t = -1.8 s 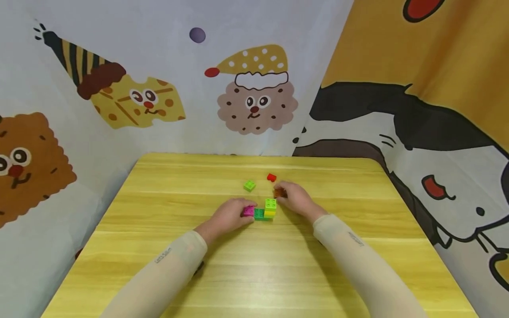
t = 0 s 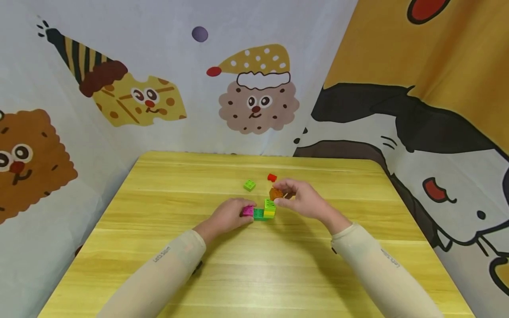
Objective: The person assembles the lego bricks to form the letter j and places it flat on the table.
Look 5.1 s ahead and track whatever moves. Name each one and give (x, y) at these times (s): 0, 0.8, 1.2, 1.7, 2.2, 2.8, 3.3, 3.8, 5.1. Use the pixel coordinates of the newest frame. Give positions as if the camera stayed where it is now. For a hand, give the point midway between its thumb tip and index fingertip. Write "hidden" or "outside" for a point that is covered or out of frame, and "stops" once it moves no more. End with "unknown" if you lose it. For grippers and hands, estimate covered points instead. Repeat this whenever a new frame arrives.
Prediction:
orange-brown lego brick: (276, 194) (272, 201) stops
right hand: (275, 195) (269, 202) (269, 203) (268, 205) stops

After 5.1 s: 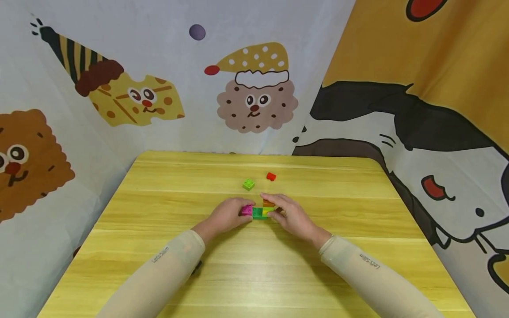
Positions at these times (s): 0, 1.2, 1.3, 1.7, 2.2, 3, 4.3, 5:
lime green lego brick: (248, 185) (248, 185) (248, 185) (248, 185) (248, 185) (248, 183) (269, 188) (278, 189)
right hand: (266, 207) (266, 205) (266, 204) (274, 184) (261, 179) (247, 180) (270, 191) (277, 191)

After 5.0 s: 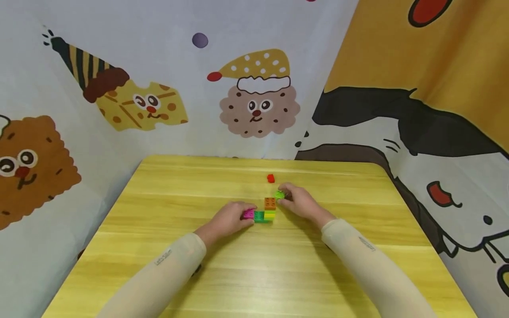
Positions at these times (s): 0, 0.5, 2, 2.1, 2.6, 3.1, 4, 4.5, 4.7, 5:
lime green lego brick: (280, 194) (280, 192) (268, 202) (268, 201) stops
right hand: (279, 196) (281, 193) (267, 204) (267, 203) (272, 204) stops

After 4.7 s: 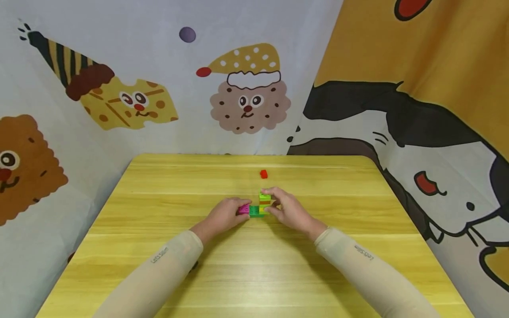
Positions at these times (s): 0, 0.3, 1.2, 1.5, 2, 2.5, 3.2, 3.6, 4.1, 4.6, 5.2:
red lego brick: (263, 174) (263, 174) (263, 174) (263, 174) (263, 174) (263, 174) (265, 176) (273, 179) (272, 181) (267, 184) (265, 188)
pink, green and yellow lego assembly: (255, 210) (255, 210) (254, 209) (256, 211) (259, 221) (262, 230) stops
left hand: (252, 211) (252, 210) (250, 207) (249, 207) (254, 219) (255, 229) (250, 223) stops
right hand: (264, 202) (265, 201) (265, 199) (265, 193) (268, 198) (267, 204) (262, 177) (269, 178) (272, 180) (268, 183) (267, 189)

